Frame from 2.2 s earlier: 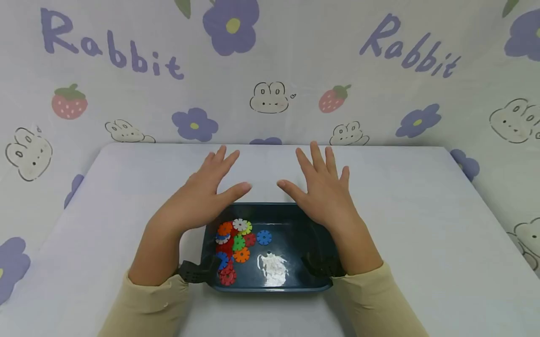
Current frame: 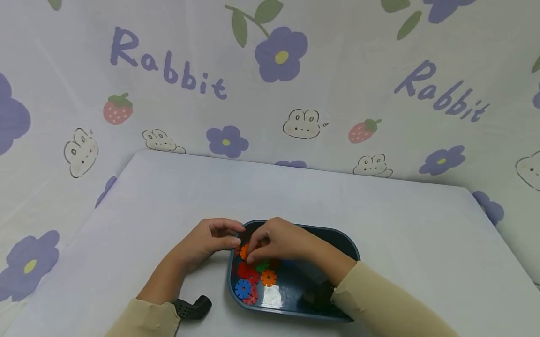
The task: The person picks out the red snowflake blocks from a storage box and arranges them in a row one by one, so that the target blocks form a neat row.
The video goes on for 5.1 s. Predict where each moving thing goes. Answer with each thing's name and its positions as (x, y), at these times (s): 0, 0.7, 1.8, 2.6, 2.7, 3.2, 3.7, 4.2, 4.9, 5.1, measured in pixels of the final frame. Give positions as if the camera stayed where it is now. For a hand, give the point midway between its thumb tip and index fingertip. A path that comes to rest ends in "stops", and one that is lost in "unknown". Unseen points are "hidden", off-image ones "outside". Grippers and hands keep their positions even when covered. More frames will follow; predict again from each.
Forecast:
red snowflake block: hidden (296, 216) (357, 189) (346, 203) stops
right hand: (255, 252) (292, 215) (352, 189) (343, 201) (344, 201) (345, 199) (361, 177) (305, 199) (266, 245) (266, 251)

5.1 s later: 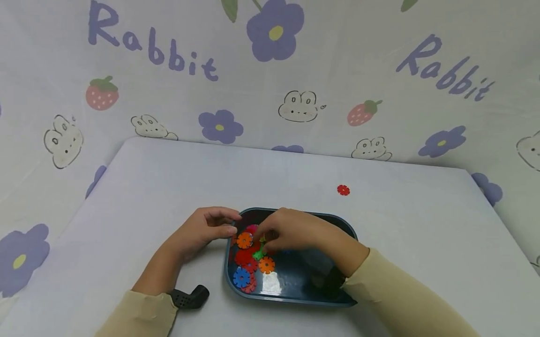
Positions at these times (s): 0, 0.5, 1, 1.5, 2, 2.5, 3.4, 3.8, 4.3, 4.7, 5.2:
red snowflake block: hidden hidden hidden (251, 244) (254, 238) (255, 232) (349, 168) (368, 170) (361, 185) (358, 190) (357, 191)
right hand: (263, 240) (263, 243) (261, 242) (261, 236) (257, 231) (258, 227) (342, 170) (359, 169) (355, 182) (352, 187) (352, 187)

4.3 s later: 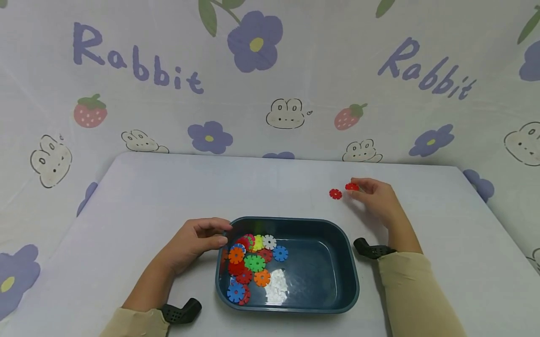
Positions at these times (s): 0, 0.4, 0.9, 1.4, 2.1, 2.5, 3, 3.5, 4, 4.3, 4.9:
red snowflake block: hidden hidden hidden hidden hidden hidden hidden hidden (238, 265) (246, 258) (249, 244)
right hand: (346, 185) (344, 189) (344, 190) (345, 191) (344, 172) (304, 184) (242, 245) (245, 261) (245, 261) (250, 259) (247, 241)

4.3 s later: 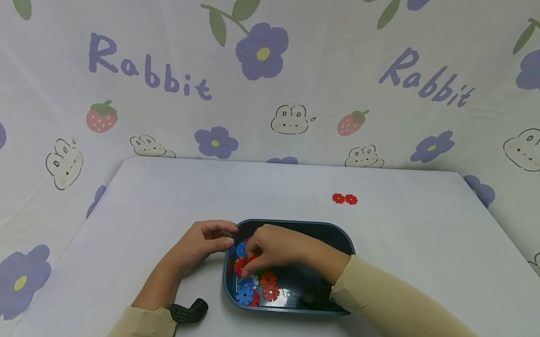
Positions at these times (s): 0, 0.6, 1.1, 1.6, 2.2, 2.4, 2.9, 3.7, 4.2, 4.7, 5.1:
red snowflake block: (251, 259) (255, 246) (259, 229) (290, 202) (372, 166) (374, 175) (371, 190) (365, 198) stops
right hand: (256, 261) (253, 243) (260, 226) (289, 201) (361, 165) (365, 172) (363, 186) (357, 194) (358, 195) (357, 195) (359, 182)

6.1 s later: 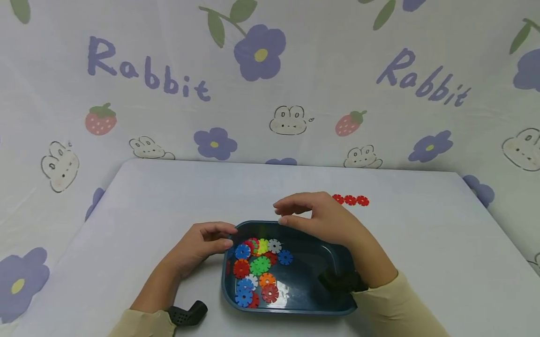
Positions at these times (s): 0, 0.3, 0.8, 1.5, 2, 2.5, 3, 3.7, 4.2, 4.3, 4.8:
red snowflake block: (241, 268) (241, 268) (241, 268) (254, 263) (255, 254) (255, 245) (274, 219) (320, 185) (351, 172) (355, 172) (378, 183)
right hand: (282, 210) (270, 230) (252, 263) (257, 264) (254, 253) (258, 241) (271, 217) (316, 184) (343, 172) (347, 172) (369, 178)

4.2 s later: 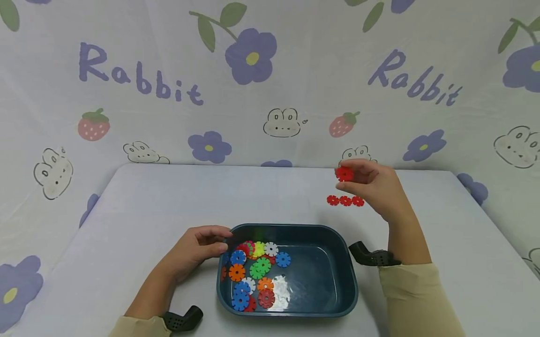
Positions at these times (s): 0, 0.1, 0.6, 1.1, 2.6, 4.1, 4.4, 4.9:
red snowflake block: (344, 173) (348, 173) (372, 183) (373, 198) (369, 200) stops
right hand: (337, 173) (341, 173) (363, 178) (364, 194) (362, 195) (260, 227) (253, 246) (250, 251)

